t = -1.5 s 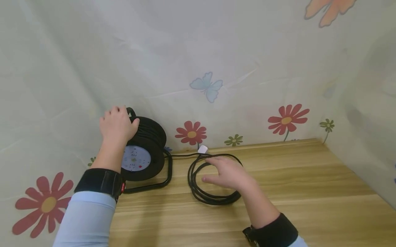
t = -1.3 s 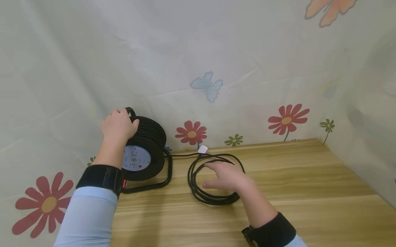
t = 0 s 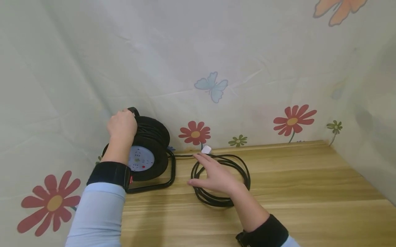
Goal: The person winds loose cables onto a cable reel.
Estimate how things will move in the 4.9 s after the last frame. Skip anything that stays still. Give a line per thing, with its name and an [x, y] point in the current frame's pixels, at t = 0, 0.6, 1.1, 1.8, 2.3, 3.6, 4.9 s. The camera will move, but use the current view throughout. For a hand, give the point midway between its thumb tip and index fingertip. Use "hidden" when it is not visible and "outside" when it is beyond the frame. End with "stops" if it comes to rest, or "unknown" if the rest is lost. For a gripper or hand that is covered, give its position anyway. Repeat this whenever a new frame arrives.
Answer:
black cable reel: [144, 151] [143, 155] [144, 160] [147, 168] [150, 172] stops
left hand: [134, 115] [133, 120] [133, 124] [136, 128] [139, 133] stops
right hand: [194, 167] [185, 165] unknown

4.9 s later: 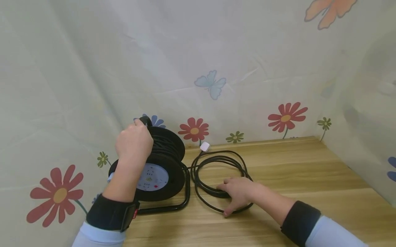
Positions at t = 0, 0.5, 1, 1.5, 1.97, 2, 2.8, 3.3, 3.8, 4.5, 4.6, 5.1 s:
black cable with white plug: [221, 178] [223, 176] [234, 174] [246, 172] [258, 173] [259, 174] stops
left hand: [145, 126] [145, 124] [145, 124] [145, 124] [145, 126] [145, 126] [145, 126] [145, 125] [136, 125] [115, 162] [116, 167] [120, 185]
right hand: [222, 198] [233, 195] [252, 193] [270, 188] [290, 186] [291, 186] [295, 186] [294, 185] [278, 172] [227, 155] [220, 157] [196, 167]

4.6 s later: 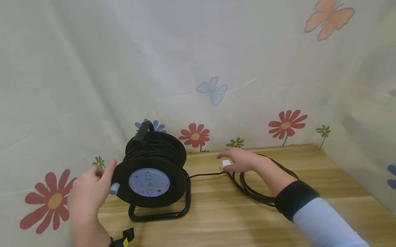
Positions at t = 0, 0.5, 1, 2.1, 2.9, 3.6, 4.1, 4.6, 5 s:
left hand: [118, 172] [121, 191] [125, 191] [125, 195] [124, 193] [122, 192] [123, 189] [123, 184] [124, 180]
right hand: [222, 162] [198, 172] [194, 177] [203, 172] [230, 160] [261, 154] [258, 151] [254, 151] [249, 149]

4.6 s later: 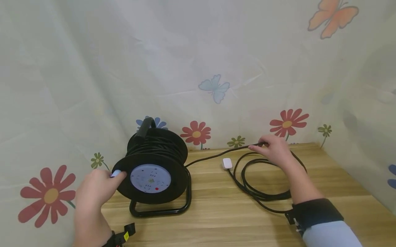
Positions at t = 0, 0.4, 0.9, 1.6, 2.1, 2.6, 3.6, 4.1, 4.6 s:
left hand: [125, 180] [127, 176] [129, 172] [134, 166] [142, 164] [159, 165] [180, 175] stops
right hand: [255, 148] [251, 147] [247, 148] [239, 151] [232, 154] [220, 158] [201, 163] [206, 160] [223, 157]

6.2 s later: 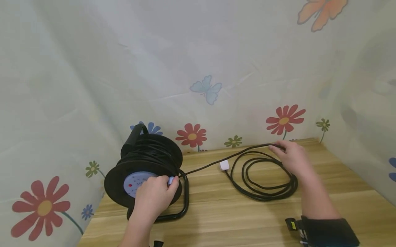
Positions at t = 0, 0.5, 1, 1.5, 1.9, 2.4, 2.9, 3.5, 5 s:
left hand: [176, 184] [176, 185] [178, 191] [181, 200] [180, 203] [176, 208] [171, 212] [156, 213] [124, 207]
right hand: [271, 147] [269, 147] [261, 149] [251, 151] [243, 152] [235, 155] [225, 157] [213, 160] [189, 171]

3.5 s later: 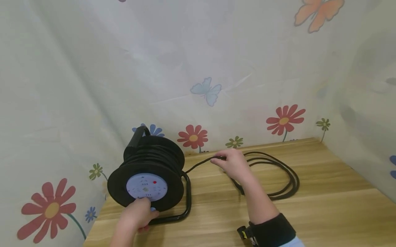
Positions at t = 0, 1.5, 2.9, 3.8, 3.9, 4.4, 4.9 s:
left hand: [158, 213] [128, 207] [123, 205] stops
right hand: [214, 160] [190, 171] [215, 163] [257, 153] [260, 153] [267, 154] [266, 154]

